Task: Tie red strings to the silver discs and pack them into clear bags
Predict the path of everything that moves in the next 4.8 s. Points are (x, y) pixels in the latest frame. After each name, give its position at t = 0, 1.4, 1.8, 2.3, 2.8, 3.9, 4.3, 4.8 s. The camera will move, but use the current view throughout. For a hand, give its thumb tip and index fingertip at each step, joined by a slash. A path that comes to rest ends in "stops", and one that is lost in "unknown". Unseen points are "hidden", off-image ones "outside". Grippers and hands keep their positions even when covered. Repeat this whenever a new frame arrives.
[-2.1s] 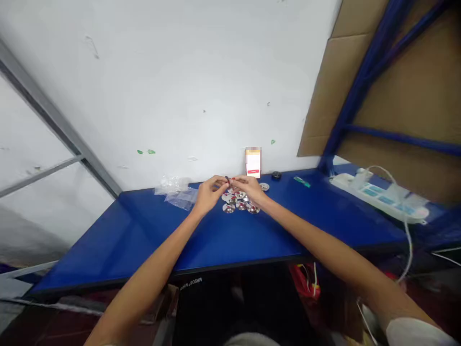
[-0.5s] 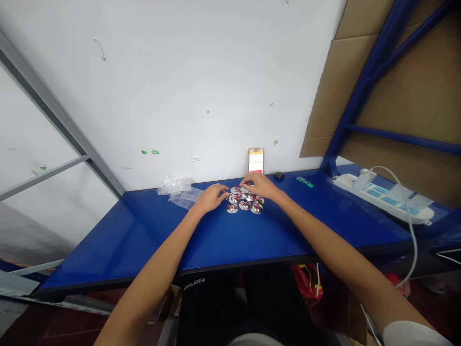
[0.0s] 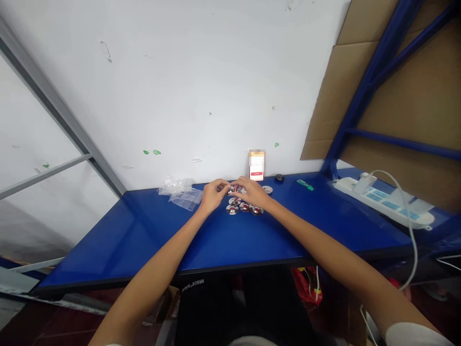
silver disc: (233, 187) (245, 180) (267, 187) hidden hidden hidden hidden hidden
silver disc: (236, 191) (236, 191) (236, 191) (236, 191) (234, 182) (253, 174) (267, 188) hidden
red string: hidden (222, 189) (210, 197) hidden hidden hidden hidden hidden
red string: hidden hidden hidden hidden (235, 182) (215, 191) hidden hidden
left hand: (230, 186)/(230, 186) (220, 190)/(220, 190) (210, 195)/(206, 201) (218, 192)/(214, 197) (224, 191)/(224, 195) (210, 194)/(211, 193) (212, 196)/(210, 195) (216, 192)/(216, 194)
right hand: (232, 192)/(230, 187) (245, 177)/(245, 176) (268, 185)/(267, 184) (254, 180)/(253, 180) (238, 181)/(236, 182) (251, 171)/(252, 180) (265, 188)/(279, 194) (241, 196)/(240, 197)

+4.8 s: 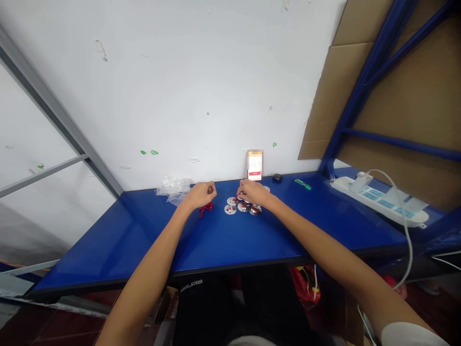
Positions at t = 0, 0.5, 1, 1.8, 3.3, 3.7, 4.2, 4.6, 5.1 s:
silver disc: (233, 201) (231, 184) (227, 187) (265, 187) hidden hidden hidden hidden hidden
silver disc: hidden hidden hidden (233, 201) (230, 183) (229, 184) (230, 183) (264, 184) (264, 189)
red string: (237, 198) (234, 186) (228, 189) (207, 202) hidden hidden hidden hidden hidden
red string: hidden hidden hidden hidden (236, 182) (233, 182) (228, 185) (209, 204) hidden
left hand: (215, 192)/(215, 195) (230, 189)/(231, 191) (228, 190)/(228, 191) (205, 199)/(205, 200) (227, 182)/(226, 181) (232, 185)/(231, 187) (227, 189)/(226, 190) (206, 203)/(205, 201) (219, 195)/(215, 197)
right hand: (239, 196)/(239, 197) (235, 182)/(235, 183) (228, 195)/(226, 184) (266, 188)/(265, 185) (233, 183)/(232, 184) (233, 181)/(232, 181) (232, 183)/(231, 181) (262, 182)/(262, 181) (260, 186)/(263, 187)

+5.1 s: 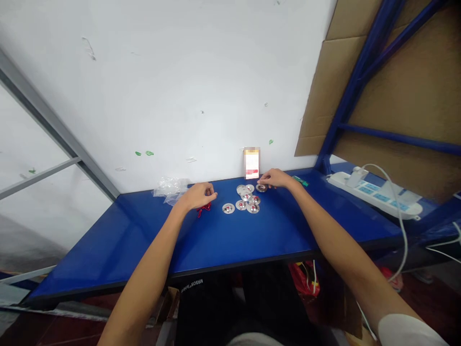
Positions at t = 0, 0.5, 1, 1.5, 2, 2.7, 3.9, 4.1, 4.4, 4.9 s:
silver disc: (228, 208) (230, 206) (227, 193) (227, 181) (230, 184) (227, 189) (262, 188) stops
silver disc: hidden hidden hidden hidden hidden hidden (246, 195) (246, 195) (246, 196) (224, 182)
red string: (228, 208) (229, 204) (228, 188) (233, 179) (228, 186) (228, 191) hidden hidden hidden hidden
left hand: (217, 194)/(213, 197) (230, 204)/(230, 206) (229, 189)/(228, 190) (223, 181)/(222, 180) (228, 187)/(229, 186) (227, 191)/(226, 191) (213, 197)/(217, 194) (215, 194)/(217, 192) (216, 194)/(219, 194) (226, 185)/(227, 184)
right hand: (258, 184)/(260, 185) (249, 178)/(251, 180) (227, 194)/(226, 192) (230, 181)/(230, 184) (230, 184)/(230, 186) (227, 187)/(227, 189) (258, 180)/(257, 176) (251, 189)/(246, 187) (243, 195)/(242, 197) (227, 188)/(225, 182)

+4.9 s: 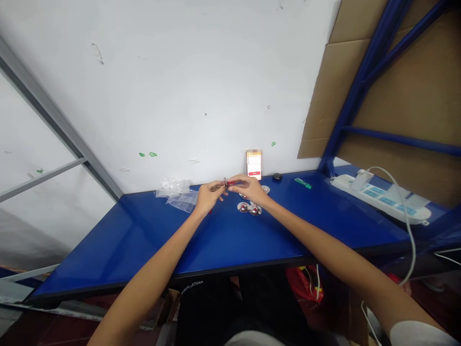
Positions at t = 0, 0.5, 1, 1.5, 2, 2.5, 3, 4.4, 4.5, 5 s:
silver disc: (226, 184) (227, 188) (228, 190) (225, 200) (243, 181) (263, 186) (264, 186) hidden hidden (261, 185)
red string: (231, 183) (231, 185) (228, 188) (227, 194) (214, 190) hidden hidden hidden hidden hidden
left hand: (229, 186)/(229, 185) (230, 190)/(233, 188) (229, 191)/(228, 195) (227, 193)/(224, 197) (213, 190)/(211, 193) (209, 200)/(200, 204) (208, 193)/(203, 197) (232, 188)/(233, 190) (232, 188)/(231, 189) (229, 189)/(227, 193)
right hand: (230, 190)/(227, 183) (229, 195)/(227, 186) (227, 200)/(224, 185) (225, 201)/(222, 193) (239, 182)/(238, 176) (263, 188)/(255, 187) (266, 197)/(260, 188) (234, 185)/(233, 183) (232, 187)/(231, 185) (229, 193)/(226, 187)

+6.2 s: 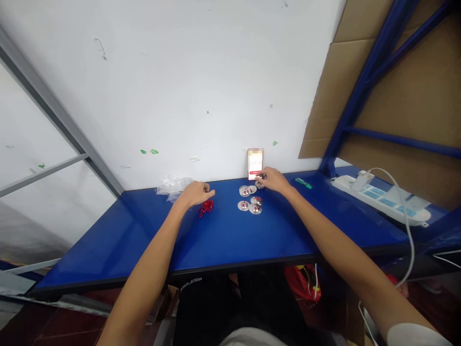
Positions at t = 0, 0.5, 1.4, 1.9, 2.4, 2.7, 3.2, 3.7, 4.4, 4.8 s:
silver disc: (244, 190) (244, 191) (229, 185) (245, 178) (259, 183) hidden hidden hidden hidden hidden
silver disc: hidden hidden hidden (244, 189) (244, 189) (244, 189) (239, 184) (229, 182) (234, 184) (232, 188)
red string: hidden hidden (231, 188) (219, 193) hidden hidden hidden hidden hidden hidden
red string: hidden hidden hidden hidden hidden hidden (239, 184) (236, 185) (233, 185) (222, 193)
left hand: (214, 191)/(206, 198) (219, 192)/(212, 199) (230, 186)/(228, 187) (217, 194)/(217, 194) (209, 195)/(206, 198) (216, 195)/(212, 198) (222, 191)/(223, 194) (230, 186)/(231, 184) (227, 186)/(229, 183) (229, 192)/(231, 192)
right hand: (257, 179)/(256, 177) (247, 191)/(241, 193) (231, 189)/(230, 185) (246, 176)/(245, 175) (258, 183)/(258, 181) (246, 186)/(244, 180) (236, 191)/(233, 180) (231, 190)/(230, 179) (233, 192)/(230, 177) (231, 197)/(224, 182)

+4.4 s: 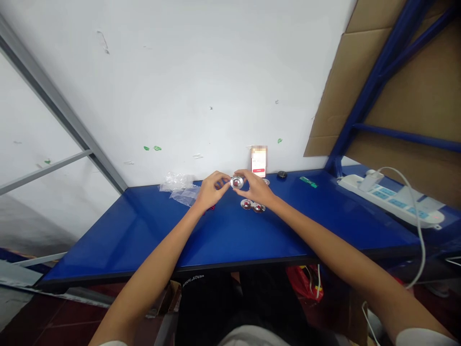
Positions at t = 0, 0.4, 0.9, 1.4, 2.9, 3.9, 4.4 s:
silver disc: (237, 182) (235, 186) (259, 175) (265, 179) (239, 181) hidden hidden
silver disc: (254, 187) (254, 187) (254, 187) (254, 187) (254, 187) (233, 182) (232, 185)
stack of silver discs: (266, 182) (266, 182) (266, 181) (266, 181) (239, 182) hidden hidden
red string: (236, 183) (225, 191) (213, 200) hidden hidden hidden hidden
left hand: (230, 183)/(232, 181) (232, 190)/(234, 190) (211, 199)/(210, 198) (213, 191)/(210, 193) (221, 193)/(219, 196) (235, 187)/(233, 184) (232, 188)/(233, 184)
right hand: (236, 189)/(234, 174) (234, 195)/(226, 179) (254, 182)/(252, 172) (263, 188)/(259, 178) (254, 184)/(256, 184) (233, 184)/(234, 184) (231, 182)/(236, 185)

